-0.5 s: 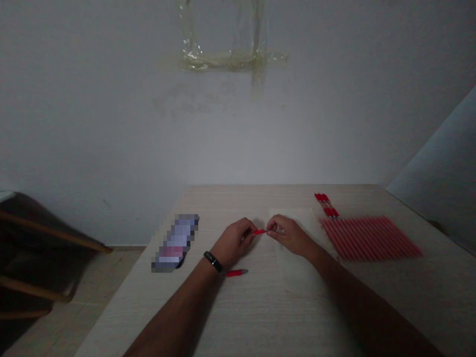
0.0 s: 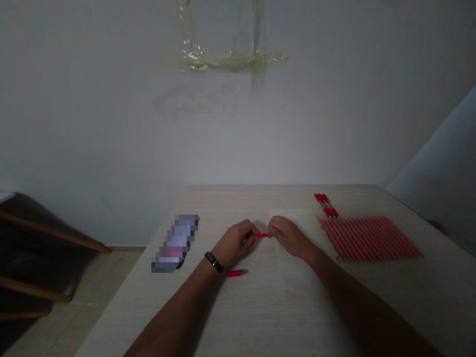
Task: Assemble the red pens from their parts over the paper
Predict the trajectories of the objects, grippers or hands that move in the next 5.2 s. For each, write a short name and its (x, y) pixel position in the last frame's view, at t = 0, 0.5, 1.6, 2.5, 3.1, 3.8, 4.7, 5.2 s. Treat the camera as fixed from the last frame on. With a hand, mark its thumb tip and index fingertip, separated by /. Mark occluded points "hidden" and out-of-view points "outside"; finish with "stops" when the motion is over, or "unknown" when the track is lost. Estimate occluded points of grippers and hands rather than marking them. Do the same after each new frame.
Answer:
red retractable pen: (251, 236) (249, 235) (236, 216) (238, 215) (238, 215) (291, 210) (289, 212) (295, 210)
left hand: (254, 238)/(260, 238) (256, 236)/(258, 237) (241, 214)/(240, 216) (244, 217)/(241, 214) (244, 216)/(241, 214) (257, 227)/(253, 215) (278, 269)/(283, 253) (277, 269)/(284, 253)
right hand: (269, 228)/(272, 237) (265, 228)/(271, 241) (266, 226)/(266, 226) (269, 225)/(262, 219) (270, 225)/(263, 220) (300, 200)/(297, 201) (285, 213)/(284, 215) (291, 211)/(293, 216)

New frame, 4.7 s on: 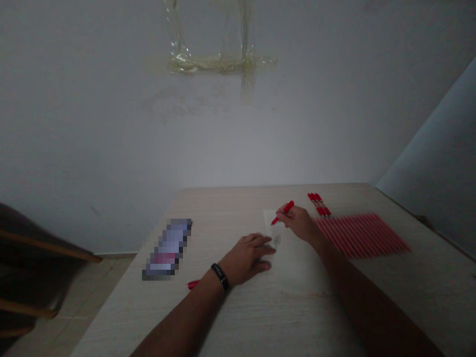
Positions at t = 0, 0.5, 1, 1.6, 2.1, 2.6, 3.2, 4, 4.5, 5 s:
red retractable pen: (283, 213) (289, 211) (285, 214) (283, 210) (257, 225) (237, 217) (237, 217) (264, 229) (248, 227) (254, 225)
left hand: (273, 270)/(278, 255) (272, 271)/(278, 254) (271, 272)/(278, 254) (271, 259)/(278, 249) (257, 228)/(259, 223) (238, 216)/(239, 214) (238, 218)/(240, 215) (257, 231)/(257, 234) (257, 232)/(254, 235) (256, 229)/(253, 223)
right hand: (278, 214)/(278, 216) (284, 212)/(287, 216) (281, 215)/(282, 217) (281, 208)/(282, 211) (259, 230)/(262, 226) (267, 225)/(262, 214) (270, 221)/(262, 215) (272, 217)/(273, 218) (258, 235)/(257, 232) (264, 230)/(263, 230)

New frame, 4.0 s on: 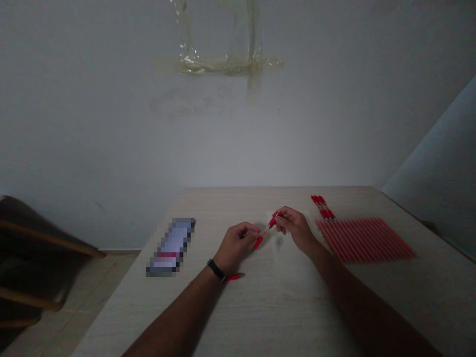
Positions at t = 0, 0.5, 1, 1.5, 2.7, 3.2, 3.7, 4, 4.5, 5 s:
red retractable pen: (266, 230) (251, 221) (259, 222) (324, 199) hidden (330, 207) stops
left hand: (260, 232)/(260, 234) (259, 233)/(256, 235) (258, 230)/(255, 224) (257, 233)/(256, 225) (259, 234)/(258, 227) stops
right hand: (275, 218)/(276, 219) (261, 236)/(260, 232) (267, 231)/(265, 231) (326, 205)/(327, 207) unknown

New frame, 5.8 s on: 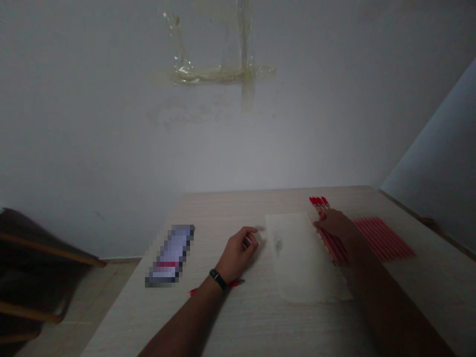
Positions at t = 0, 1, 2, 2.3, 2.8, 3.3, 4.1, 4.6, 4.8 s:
red retractable pen: (218, 288) (218, 288) (214, 286) (229, 261) (247, 246) (245, 243) stops
left hand: (257, 242)/(258, 234) (252, 254)/(250, 255) (238, 276)/(236, 265) (239, 263)/(236, 261) (255, 247)/(255, 249) (254, 243)/(254, 246) stops
right hand: (316, 222)/(320, 226) (278, 241)/(283, 242) (280, 238)/(286, 241) (273, 241)/(279, 243) (258, 245)/(261, 251) (259, 242)/(259, 244) (260, 241)/(260, 245) (263, 242)/(260, 240) (265, 241)/(261, 239)

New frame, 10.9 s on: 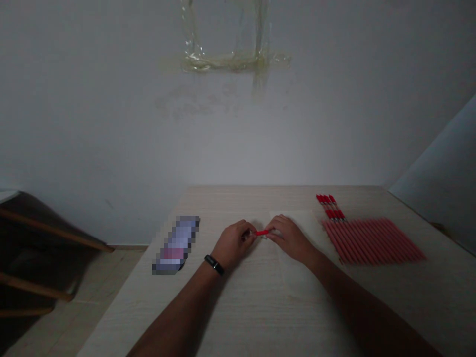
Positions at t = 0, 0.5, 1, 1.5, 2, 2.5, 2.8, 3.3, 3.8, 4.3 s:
red retractable pen: (253, 234) (253, 234) (253, 233) (253, 234) (252, 235) (237, 224) (236, 222) (245, 230) (243, 231) (252, 236)
red pen grip section: (263, 232) (264, 231) (265, 231) (266, 231) (267, 231) (275, 223) (259, 236) (256, 237) (255, 241) (255, 241)
left hand: (256, 235)/(255, 237) (256, 236)/(256, 236) (255, 235)/(256, 236) (254, 235)/(254, 236) (254, 237)/(253, 239) (240, 226)/(240, 228) (238, 223)/(238, 225) (246, 230)/(245, 236) (244, 232)/(244, 236) (254, 239)/(253, 240)
right hand: (266, 235)/(267, 235) (266, 236)/(266, 233) (269, 233)/(269, 233) (271, 232)/(269, 233) (271, 234)/(267, 232) (276, 226)/(275, 226) (262, 238)/(262, 238) (257, 240)/(258, 239) (261, 236)/(262, 234) (265, 237)/(265, 238)

